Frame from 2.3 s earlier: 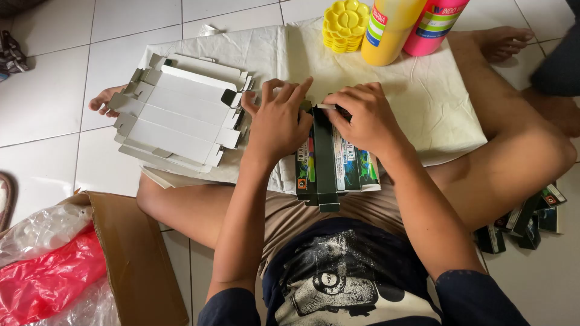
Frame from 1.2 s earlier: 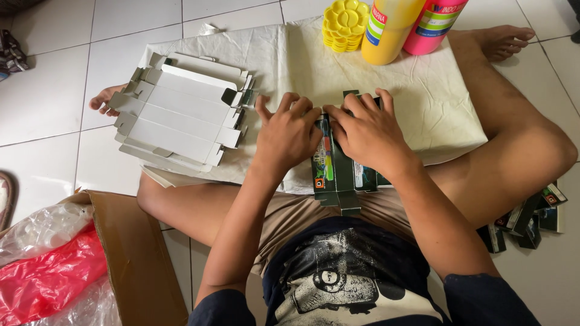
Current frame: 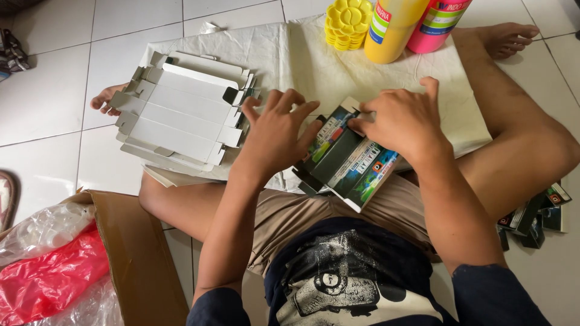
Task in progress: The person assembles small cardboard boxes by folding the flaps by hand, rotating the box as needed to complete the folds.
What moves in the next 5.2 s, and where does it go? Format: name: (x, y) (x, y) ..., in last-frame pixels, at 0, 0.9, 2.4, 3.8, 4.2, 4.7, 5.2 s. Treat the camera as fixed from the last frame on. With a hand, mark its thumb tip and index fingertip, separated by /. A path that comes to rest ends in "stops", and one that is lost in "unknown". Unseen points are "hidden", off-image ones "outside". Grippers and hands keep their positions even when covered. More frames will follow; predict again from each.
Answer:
dark green printed cardboard box with white inside: (349, 156) (356, 138) (356, 136) (358, 133) (356, 138) stops
left hand: (319, 125)/(316, 106) (311, 117)/(314, 106) (318, 130)/(315, 128) (330, 143)/(333, 119) (316, 124)/(325, 115) (323, 113)/(328, 113) (344, 108)/(337, 110)
right hand: (351, 122)/(361, 112) (379, 112)/(387, 87) (414, 113)/(395, 118) (388, 123)/(387, 112) (352, 131)/(355, 109) (349, 116)/(349, 110) (353, 110)/(358, 108)

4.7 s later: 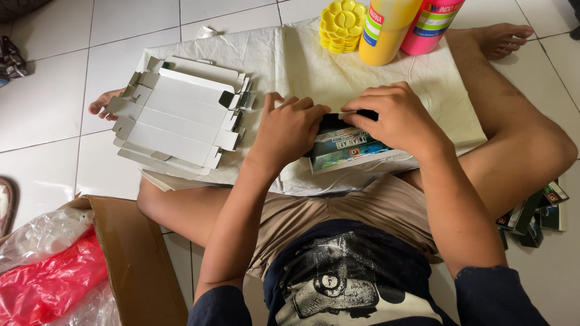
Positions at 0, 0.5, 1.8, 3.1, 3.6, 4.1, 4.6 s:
dark green printed cardboard box with white inside: (350, 140) (351, 143) (346, 140) (351, 141) (350, 142) (350, 141) (359, 127)
left hand: (318, 116)/(323, 116) (339, 110)/(331, 112) (331, 112)/(334, 104) (340, 111)/(333, 110) (336, 107)/(332, 109) (335, 107)/(333, 105) (330, 102)/(321, 75)
right hand: (344, 118)/(344, 112) (348, 112)/(353, 110) (350, 104)/(346, 103) (350, 108)/(348, 102) (348, 104)/(344, 102) (347, 103)/(346, 101) (388, 100)/(387, 93)

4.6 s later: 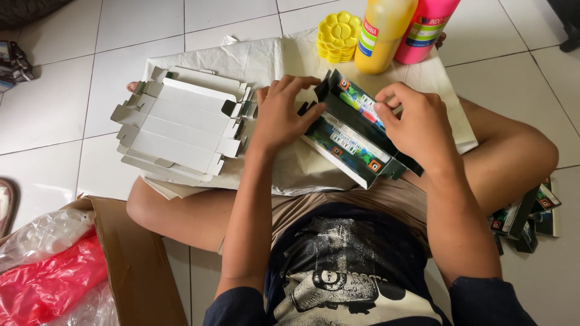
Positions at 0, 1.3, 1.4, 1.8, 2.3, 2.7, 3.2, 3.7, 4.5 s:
dark green printed cardboard box with white inside: (353, 131) (349, 146) (350, 147) (350, 151) (349, 152) (347, 152) (347, 155) (346, 153) (347, 158)
left hand: (326, 108)/(318, 81) (335, 128)/(336, 112) (332, 127)/(331, 112) (346, 131)/(346, 115) (352, 135)/(340, 101) (349, 134)/(347, 107) (342, 127)/(347, 109) (334, 113)/(337, 80) (338, 132)/(338, 125)
right hand: (381, 106)/(380, 99) (363, 103)/(360, 77) (362, 106)/(358, 78) (353, 105)/(349, 90) (360, 100)/(357, 93) (365, 108)/(355, 105) (367, 113)/(357, 107) (348, 108)/(352, 97) (350, 109)/(349, 108)

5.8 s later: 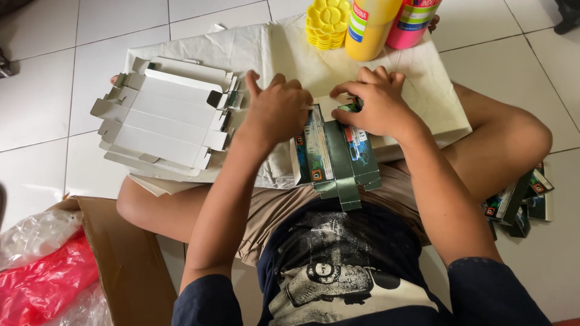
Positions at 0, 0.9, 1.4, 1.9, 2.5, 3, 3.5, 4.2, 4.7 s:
dark green printed cardboard box with white inside: (336, 148) (340, 145) (344, 145) (344, 146) (344, 146) (347, 142) (336, 102) (359, 114) (354, 129)
left hand: (301, 112)/(305, 112) (295, 106)/(302, 81) (300, 117)/(308, 107) (300, 117)/(312, 90) (307, 115)/(308, 106) (312, 105)/(308, 100) (245, 68)/(232, 48) (314, 117)/(319, 100) (329, 109)/(321, 98)
right hand: (328, 115)/(335, 96) (341, 114)/(347, 100) (348, 113)/(353, 99) (352, 114)/(352, 99) (352, 111)/(358, 84) (358, 134)/(371, 105) (388, 125)/(373, 131) (358, 153)/(356, 138) (352, 169)/(352, 156)

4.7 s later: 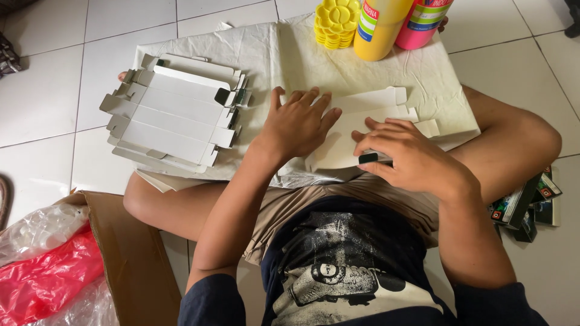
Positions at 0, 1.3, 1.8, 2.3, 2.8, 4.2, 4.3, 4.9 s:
dark green printed cardboard box with white inside: (361, 129) (343, 118) (352, 120) (346, 121) (350, 123) (352, 126) (351, 126) (348, 118)
left hand: (337, 109)/(328, 98) (310, 79)/(309, 88) (316, 89)/(325, 86) (310, 79)/(323, 80) (313, 89)/(317, 96) (318, 107)/(321, 103) (316, 108)/(319, 105) (302, 89)/(315, 89)
right hand: (359, 169)/(359, 157) (350, 146)/(341, 132) (375, 85)/(371, 73) (375, 86)/(375, 74) (374, 85)/(369, 80) (367, 109)/(365, 92) (374, 105)/(369, 82) (386, 91)/(373, 82)

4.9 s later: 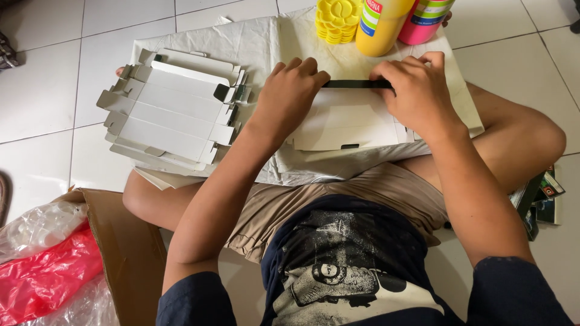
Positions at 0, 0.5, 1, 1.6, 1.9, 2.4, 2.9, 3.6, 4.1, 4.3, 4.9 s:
dark green printed cardboard box with white inside: (350, 115) (350, 127) (349, 126) (354, 127) (349, 126) (348, 128) (352, 119) (353, 116) (350, 114) (352, 115) (353, 110)
left hand: (303, 85)/(316, 85) (315, 120)/(325, 118) (322, 106)/(340, 109) (317, 120)/(333, 118) (320, 114)/(331, 111) (321, 118)/(340, 102) (311, 110)/(334, 70) (315, 114)/(326, 106) (294, 109)/(315, 108) (328, 120)/(336, 105) (333, 107)/(338, 91)
right hand: (390, 87)/(376, 78) (365, 126)/(366, 106) (362, 113)/(358, 99) (389, 113)/(385, 119) (363, 115)/(363, 107) (362, 119)/(359, 107) (372, 95)/(372, 83) (395, 113)/(373, 101) (397, 111)/(372, 103) (378, 122)/(368, 110) (367, 108)/(368, 85)

